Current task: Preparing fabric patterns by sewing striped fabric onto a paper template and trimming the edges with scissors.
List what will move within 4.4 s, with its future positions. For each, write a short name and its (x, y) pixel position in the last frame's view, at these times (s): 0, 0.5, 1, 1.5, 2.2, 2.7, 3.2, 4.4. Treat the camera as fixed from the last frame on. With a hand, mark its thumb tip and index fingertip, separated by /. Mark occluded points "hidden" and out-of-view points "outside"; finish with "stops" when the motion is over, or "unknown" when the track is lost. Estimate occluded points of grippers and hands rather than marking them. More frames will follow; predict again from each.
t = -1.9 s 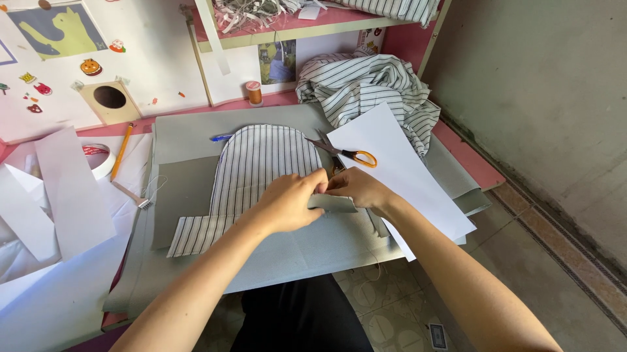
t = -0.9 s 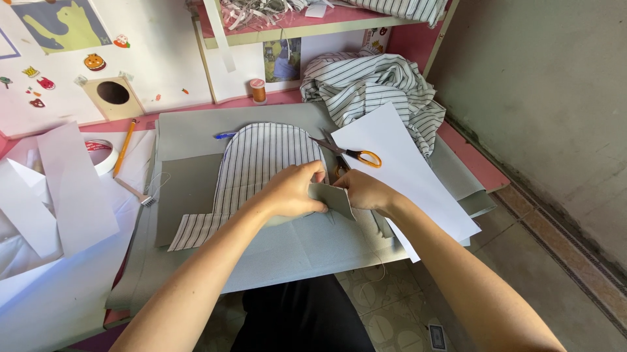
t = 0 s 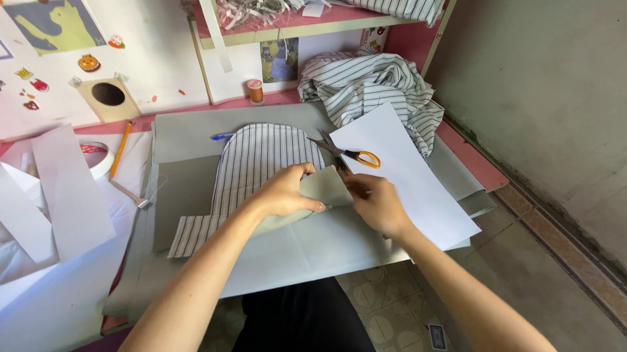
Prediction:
rectangular striped fabric strip: (284, 218) (284, 219) (287, 221) (283, 223) (276, 229) (275, 232) (275, 231) (224, 224)
needle with thread: hidden hidden hidden hidden (338, 223) (325, 257) (328, 283) (345, 273)
left hand: (322, 211)/(314, 189) (328, 211)/(318, 187) (324, 212)/(316, 189) (323, 213)/(316, 193) (322, 213)/(317, 193) (320, 214)/(316, 195) (321, 216)/(319, 197) (317, 219)/(311, 218)
right hand: (347, 198)/(340, 188) (330, 207)/(331, 208) (331, 216)/(327, 220) (333, 222)/(328, 224) (310, 256)/(310, 256) (284, 321)/(287, 323) outside (348, 309)/(355, 307)

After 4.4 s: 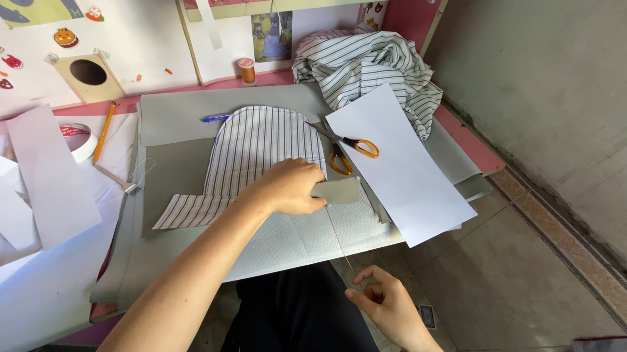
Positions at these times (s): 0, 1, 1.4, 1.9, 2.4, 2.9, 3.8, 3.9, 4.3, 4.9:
rectangular striped fabric strip: (220, 207) (217, 211) (219, 213) (218, 212) (220, 213) (219, 213) (275, 221) (274, 223) (273, 221) (265, 219)
needle with thread: (345, 256) (374, 295) (363, 271) (335, 232) (330, 241) (371, 277) (351, 262) (351, 262) (351, 262) hidden
left hand: (317, 202)/(311, 200) (322, 202)/(308, 196) (320, 206)/(311, 199) (318, 202)/(305, 197) (318, 205)/(307, 200) (313, 206)/(308, 206) (261, 208)/(258, 206) (258, 212)/(256, 208) (266, 210)/(271, 201) (312, 226)/(309, 201)
right hand: (348, 291)/(355, 289) (408, 350)/(394, 348) (408, 278)/(407, 270) (339, 241)/(340, 241) (330, 248)/(335, 246) (383, 228)/(377, 212) (334, 211)/(329, 196) stops

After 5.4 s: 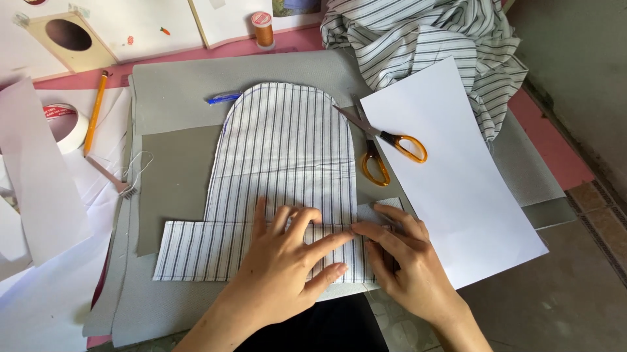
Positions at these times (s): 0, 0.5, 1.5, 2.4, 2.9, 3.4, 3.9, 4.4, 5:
rectangular striped fabric strip: (276, 251) (274, 240) (257, 255) (217, 279) (218, 274) (236, 268) (223, 276) (192, 282) (223, 291)
needle with thread: hidden hidden (396, 215) (382, 216) (386, 203) (413, 192) (334, 214) (323, 215) (458, 213)
left hand: (344, 270)/(347, 233) (333, 247)/(330, 219) (346, 231)/(345, 233) (327, 265)/(325, 266) (332, 255)/(330, 246) (317, 248)/(312, 264) (316, 241)/(315, 241) (292, 229)/(290, 236) (480, 244)/(473, 224)
right hand: (368, 247)/(358, 227) (369, 244)/(357, 223) (400, 223)/(387, 207) (386, 222)/(382, 218) (387, 215)/(388, 198) (425, 185)/(419, 191) (338, 222)/(332, 220) (340, 224)/(335, 215) (467, 189)/(458, 189)

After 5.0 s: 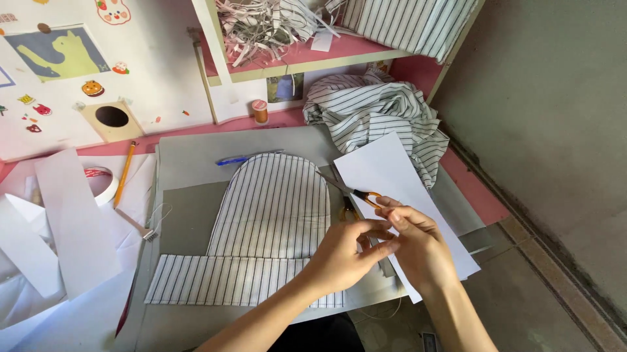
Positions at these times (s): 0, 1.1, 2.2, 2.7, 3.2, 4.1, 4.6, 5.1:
rectangular striped fabric strip: (250, 281) (250, 281) (246, 279) (240, 282) (226, 290) (236, 276) (244, 280) (243, 281)
needle with thread: (392, 231) (368, 233) (384, 246) (173, 226) (138, 210) (63, 177) stops
left hand: (399, 244)/(399, 235) (346, 248)/(339, 259) (303, 257)/(304, 253) (111, 176)/(119, 180) outside (228, 238)/(212, 201) (275, 292)/(280, 269) (266, 329)/(264, 296)
right hand: (394, 215)/(387, 214) (472, 190)/(472, 194) (312, 291)/(313, 244) (309, 294)/(310, 244) (307, 302)/(306, 248) (321, 275)/(326, 254) (325, 285)/(326, 268) (320, 259)/(314, 250)

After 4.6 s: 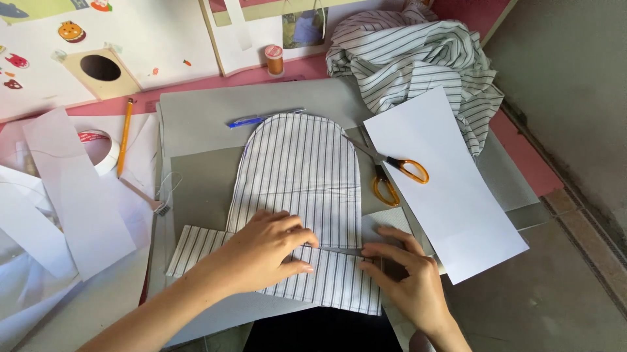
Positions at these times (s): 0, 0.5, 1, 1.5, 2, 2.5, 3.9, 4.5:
rectangular striped fabric strip: (279, 270) (279, 272) (283, 271) (284, 270) (294, 262) (299, 265) stops
rounded striped fabric piece: (297, 179) (297, 180) (297, 168) (295, 166) (295, 167) (302, 182) stops
left hand: (309, 273)/(312, 247) (303, 316)/(298, 280) (319, 296)/(317, 269) (322, 282)/(340, 252) (348, 288)/(332, 232) (250, 241)/(251, 239) (252, 242)/(247, 223) (251, 244)/(244, 226)
right hand: (364, 267)/(365, 248) (359, 239)/(353, 230) (361, 189)/(361, 179) (357, 180)/(356, 168) (364, 190)/(363, 177) (368, 245)/(360, 235) (364, 244)/(365, 214) (363, 245)/(366, 214)

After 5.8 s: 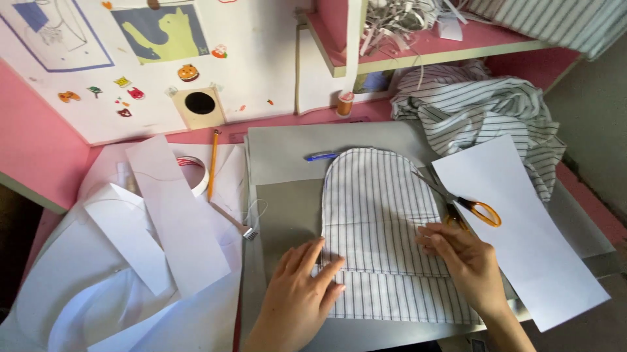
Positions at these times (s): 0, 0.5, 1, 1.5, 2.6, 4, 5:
needle with thread: (152, 179) (171, 182) (188, 186) (205, 189) (429, 236) (440, 221) (425, 221)
left hand: (340, 285)/(340, 263) (229, 225)/(241, 204) (219, 208)/(226, 199) (208, 199)/(221, 194) (311, 219)/(324, 224) (457, 231)/(455, 225) (429, 215)/(430, 202)
right hand: (435, 239)/(425, 228) (335, 326)/(334, 332) (450, 254)/(446, 243) (441, 233)/(435, 229) (557, 177)/(563, 170) (450, 217)/(444, 217) (445, 220)/(439, 201)

